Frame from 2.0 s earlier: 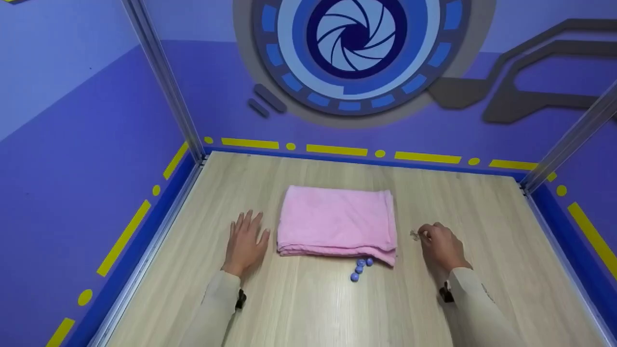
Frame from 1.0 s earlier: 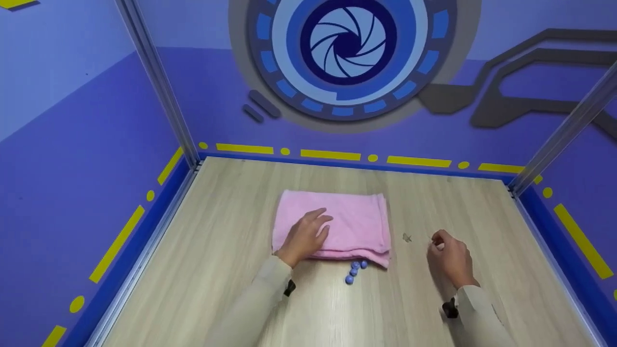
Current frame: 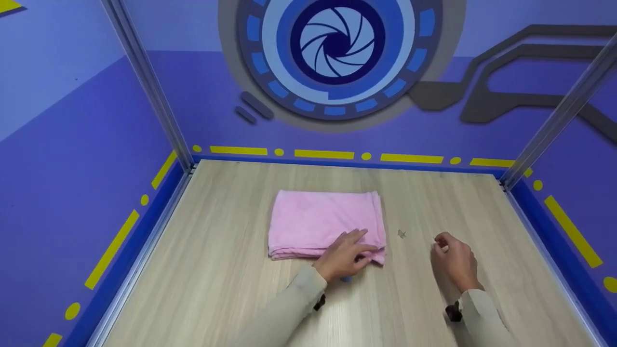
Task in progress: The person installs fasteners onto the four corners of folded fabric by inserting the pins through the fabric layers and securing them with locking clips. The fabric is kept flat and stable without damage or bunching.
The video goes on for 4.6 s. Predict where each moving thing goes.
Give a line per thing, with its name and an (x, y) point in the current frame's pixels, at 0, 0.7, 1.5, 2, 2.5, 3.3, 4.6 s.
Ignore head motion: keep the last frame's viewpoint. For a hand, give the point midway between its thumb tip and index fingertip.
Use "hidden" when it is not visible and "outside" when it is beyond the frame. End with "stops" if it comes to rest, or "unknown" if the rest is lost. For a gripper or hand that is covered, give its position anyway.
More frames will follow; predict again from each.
small metal pin: (433, 242) (435, 244) (429, 241) (411, 232) (385, 228) (368, 222) hidden
left hand: (376, 256) (384, 266) (379, 251) (369, 235) (365, 230) stops
right hand: (438, 246) (440, 248) (434, 245) (417, 237) (390, 230) (373, 224) (368, 225)

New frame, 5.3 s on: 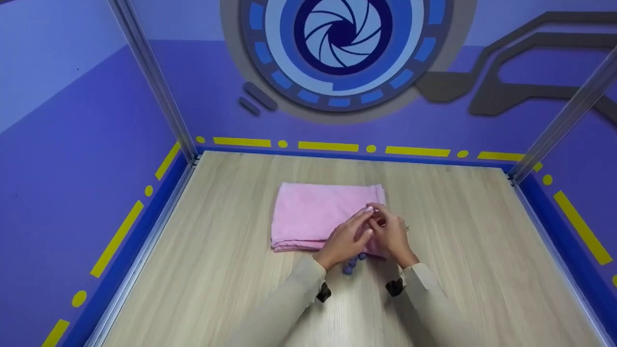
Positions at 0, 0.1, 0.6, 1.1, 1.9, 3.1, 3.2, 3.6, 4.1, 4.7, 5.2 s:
round blue locking clip: (362, 255) (362, 255) (362, 255) hidden hidden hidden hidden hidden (347, 222) (355, 219) (356, 218)
left hand: (375, 224) (374, 223) (368, 237) (373, 267) (366, 267) (373, 259) (373, 255) (363, 234) (352, 222) (360, 220) (361, 220)

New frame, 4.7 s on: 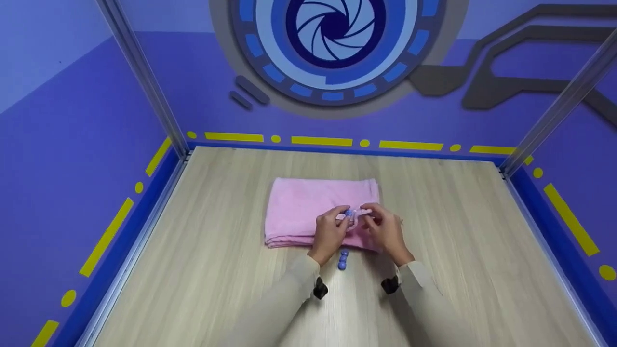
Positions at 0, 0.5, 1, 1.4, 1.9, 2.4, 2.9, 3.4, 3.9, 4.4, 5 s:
left hand: (353, 215) (354, 215) (354, 215) (354, 215) (353, 215) (354, 214) (355, 215) (354, 214) (358, 217) (360, 228) (359, 226)

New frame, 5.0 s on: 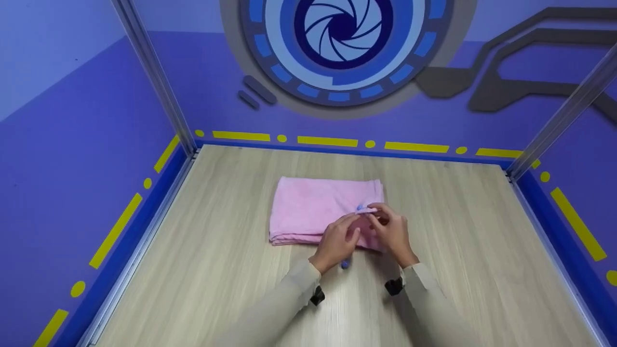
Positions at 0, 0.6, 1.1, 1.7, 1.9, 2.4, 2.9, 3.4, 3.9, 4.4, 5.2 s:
left hand: (363, 225) (343, 203) (328, 198) (314, 199) (312, 201) (313, 206) (313, 206) (318, 207) (316, 211) (314, 214) (313, 216)
right hand: (370, 214) (377, 211) (379, 215) (380, 217) (381, 218) (383, 219) (394, 218) (402, 222) (399, 228) (404, 229) (405, 229)

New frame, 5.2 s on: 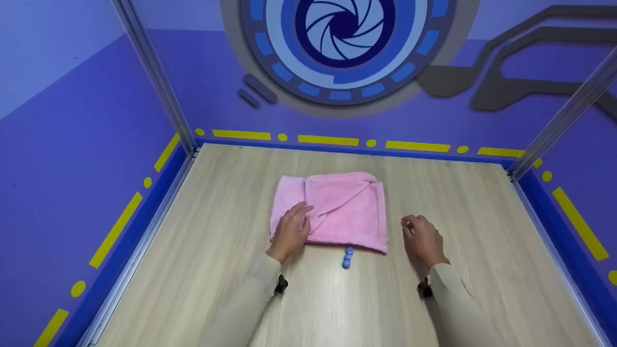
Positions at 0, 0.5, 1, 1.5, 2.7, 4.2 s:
small metal pin: (402, 224) (399, 223) (409, 225) (416, 227) (413, 223) (370, 210)
left hand: (314, 216) (315, 217) (332, 218) (382, 242) (384, 246) (365, 214)
right hand: (406, 228) (406, 230) (414, 228) (422, 230) (417, 226) (374, 214)

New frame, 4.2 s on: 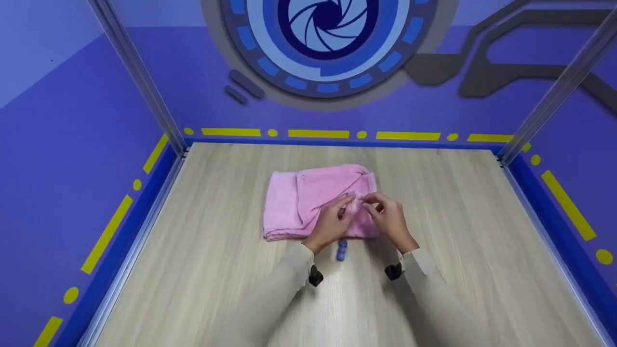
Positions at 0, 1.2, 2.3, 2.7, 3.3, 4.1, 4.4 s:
round blue locking clip: (343, 244) (343, 244) (343, 244) hidden hidden (336, 209) (343, 206)
left hand: (357, 206) (358, 208) (354, 234) (348, 244) (348, 249) (344, 211) (349, 208)

